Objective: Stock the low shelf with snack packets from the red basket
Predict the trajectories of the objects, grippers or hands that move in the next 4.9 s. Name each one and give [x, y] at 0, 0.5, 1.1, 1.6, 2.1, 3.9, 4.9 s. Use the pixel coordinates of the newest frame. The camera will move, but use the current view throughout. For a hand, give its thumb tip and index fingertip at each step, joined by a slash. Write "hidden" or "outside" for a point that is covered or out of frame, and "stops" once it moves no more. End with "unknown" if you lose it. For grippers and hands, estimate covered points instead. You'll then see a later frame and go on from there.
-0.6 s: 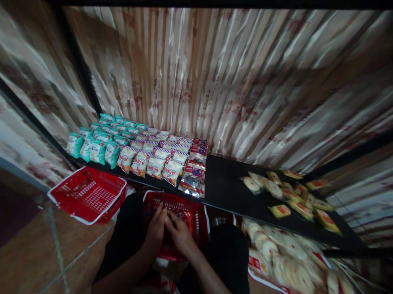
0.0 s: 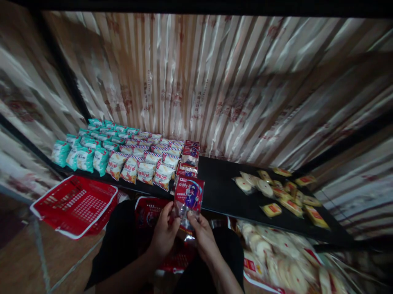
red and silver snack packet: [187, 206] [198, 189] [187, 178] [187, 176] stops
left hand: [177, 218]/[173, 204] [187, 203]/[188, 189] [179, 190]/[182, 181] [179, 190]/[182, 181] [178, 195]/[174, 186] unknown
right hand: [189, 212]/[184, 213] [205, 186]/[206, 186] [194, 173]/[197, 167] [195, 173]/[196, 167] [195, 173]/[198, 168] [169, 226]/[164, 223] [173, 220]/[172, 214]

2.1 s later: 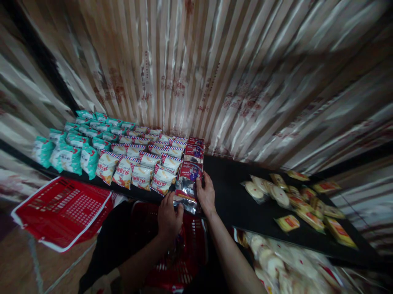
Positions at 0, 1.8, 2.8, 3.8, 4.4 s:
red and silver snack packet: hidden hidden [163, 236] [188, 242] [216, 206]
right hand: [199, 179]/[203, 172] [167, 236]/[162, 232] [172, 232]/[172, 224] [191, 243]/[195, 233] [221, 207]/[226, 199]

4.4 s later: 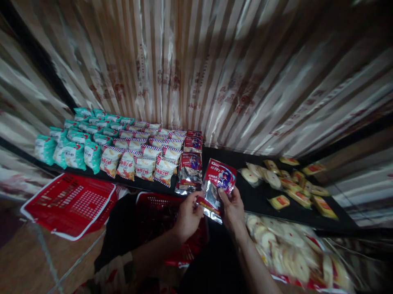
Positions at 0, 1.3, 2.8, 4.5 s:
red and silver snack packet: [216, 189] [194, 150] [192, 147] [193, 152]
left hand: [201, 207]/[203, 194] [195, 185]/[198, 177] [194, 185]/[198, 176] [178, 228]/[176, 231]
right hand: [220, 189]/[224, 183] [198, 150]/[205, 142] [188, 152]/[189, 146] [180, 226]/[178, 223]

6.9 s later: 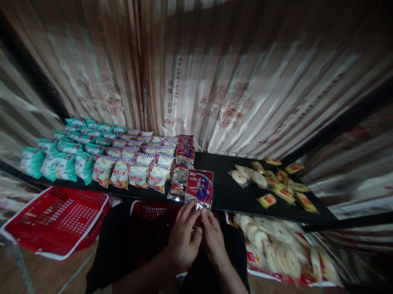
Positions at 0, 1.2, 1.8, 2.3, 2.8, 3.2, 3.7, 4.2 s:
red and silver snack packet: [198, 194] [189, 148] [186, 145] stops
left hand: [195, 229]/[203, 211] [192, 166]/[192, 156] [189, 160]/[189, 150] stops
right hand: [201, 210]/[196, 207] [193, 149]/[198, 144] [191, 145]/[192, 142] [189, 145]/[189, 143] [181, 143]/[180, 141] stops

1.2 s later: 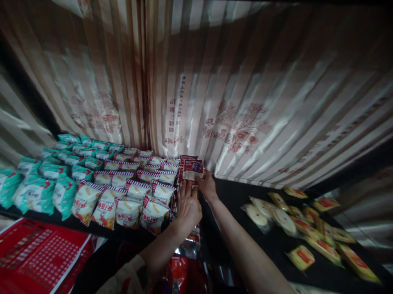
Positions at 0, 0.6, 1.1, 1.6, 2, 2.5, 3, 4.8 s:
red and silver snack packet: [192, 174] [188, 169] stops
left hand: [196, 202]/[196, 186] [193, 191]/[192, 177] [193, 189]/[191, 178] [192, 190]/[191, 177] [192, 190]/[192, 178] [192, 189]/[192, 178] [192, 189]/[191, 179] outside
right hand: [197, 175]/[202, 169] [194, 170]/[195, 165] [192, 170]/[192, 166] [183, 166]/[181, 163] [183, 164]/[182, 162] [183, 164]/[182, 163] [182, 164]/[181, 163] [184, 286]/[179, 274]

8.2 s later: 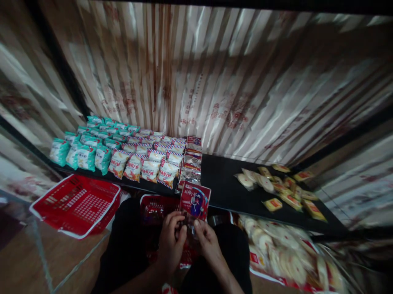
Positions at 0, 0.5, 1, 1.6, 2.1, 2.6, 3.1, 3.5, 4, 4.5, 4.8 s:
red and silver snack packet: [193, 211] [202, 206] [207, 182] [202, 156] [196, 147] [195, 145] [195, 144] [195, 144] [195, 145] [193, 148] [193, 148]
left hand: [185, 227]/[185, 219] [194, 219]/[187, 205] [195, 196]/[195, 183] [200, 172]/[204, 166] [195, 163]/[199, 157] [193, 163]/[197, 158] [192, 164]/[197, 160] [192, 164]/[197, 161] [193, 165]/[197, 162] [187, 199]/[195, 195] [169, 230]/[173, 231]
right hand: [194, 222]/[191, 227] [204, 211]/[200, 216] [211, 180]/[208, 180] [207, 153]/[209, 152] [203, 149]/[203, 146] [200, 152]/[199, 149] [195, 150]/[195, 146] [192, 151]/[193, 147] [193, 152]/[195, 146] [199, 182]/[195, 176] [177, 219]/[172, 216]

